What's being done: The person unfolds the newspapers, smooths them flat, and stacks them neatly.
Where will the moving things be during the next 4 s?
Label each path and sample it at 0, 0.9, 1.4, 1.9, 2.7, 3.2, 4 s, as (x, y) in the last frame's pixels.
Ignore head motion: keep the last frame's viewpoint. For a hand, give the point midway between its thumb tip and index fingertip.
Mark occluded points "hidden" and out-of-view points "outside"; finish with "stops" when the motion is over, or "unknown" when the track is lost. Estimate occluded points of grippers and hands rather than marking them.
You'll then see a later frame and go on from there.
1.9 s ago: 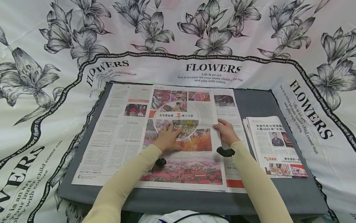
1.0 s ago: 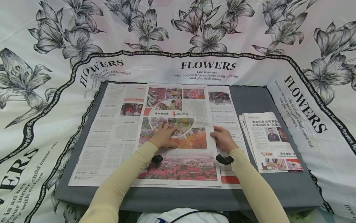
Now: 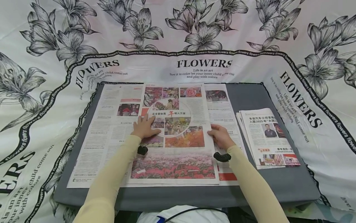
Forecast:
right hand: (211, 127) (213, 143) stops

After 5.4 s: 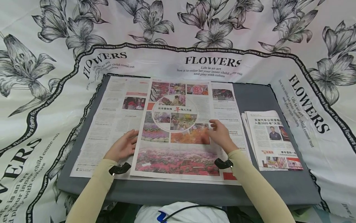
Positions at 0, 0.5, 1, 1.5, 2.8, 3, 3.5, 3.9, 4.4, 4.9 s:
newspaper with colorful flower photos: (178, 125) (177, 124) (177, 125) (177, 125) (179, 126) (179, 127) (194, 125) (202, 127) (196, 126) (180, 125)
left hand: (141, 130) (139, 128) (138, 128) (139, 128) (144, 135) (144, 135) (145, 136) (140, 137) (123, 137) (106, 137)
right hand: (208, 126) (153, 137) (137, 147) (138, 146) (173, 119) (193, 115) (240, 108) (271, 113) (277, 131) (259, 141)

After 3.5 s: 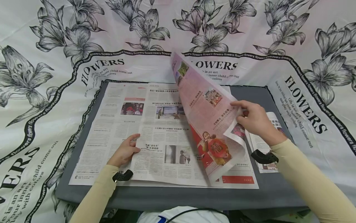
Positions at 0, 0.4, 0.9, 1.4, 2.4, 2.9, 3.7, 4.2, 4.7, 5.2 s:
newspaper with colorful flower photos: (192, 129) (200, 130) (194, 129) (178, 129) (169, 129) stops
left hand: (143, 141) (138, 141) (121, 143) (104, 143) (90, 143) stops
right hand: (236, 110) (268, 115) (275, 132) (258, 143) (246, 149) (249, 156) (249, 158) (249, 158) (252, 145) (197, 131)

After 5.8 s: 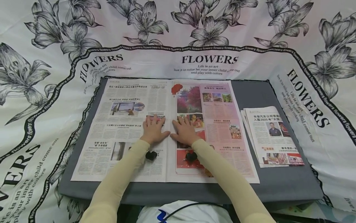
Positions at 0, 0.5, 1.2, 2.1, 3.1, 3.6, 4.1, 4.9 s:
left hand: (170, 124) (161, 121) (124, 119) (122, 120) (139, 118) (161, 123) (144, 121) (126, 119)
right hand: (174, 127) (178, 126) (221, 122) (226, 122) (213, 118) (187, 124) (204, 123) (231, 121)

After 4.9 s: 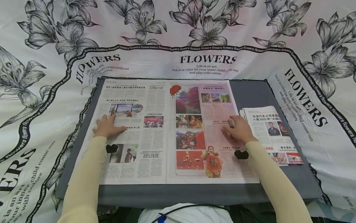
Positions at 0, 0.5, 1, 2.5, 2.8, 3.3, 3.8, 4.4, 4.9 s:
folded newspaper with man's portrait: (271, 134) (271, 134) (270, 135) hidden (227, 104) (182, 114) (177, 118) stops
left hand: (124, 120) (124, 121) (124, 120) (124, 121) (124, 121) (123, 121) (124, 120) (142, 116) (160, 122)
right hand: (230, 121) (289, 136) (297, 150) unknown

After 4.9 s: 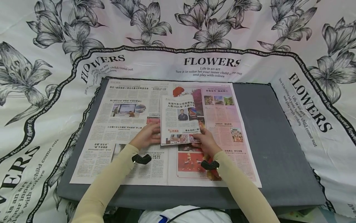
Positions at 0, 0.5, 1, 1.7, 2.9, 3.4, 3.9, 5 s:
right hand: (198, 130) (197, 129) (201, 127) (168, 140) (162, 140) (164, 140) (167, 140) (204, 114)

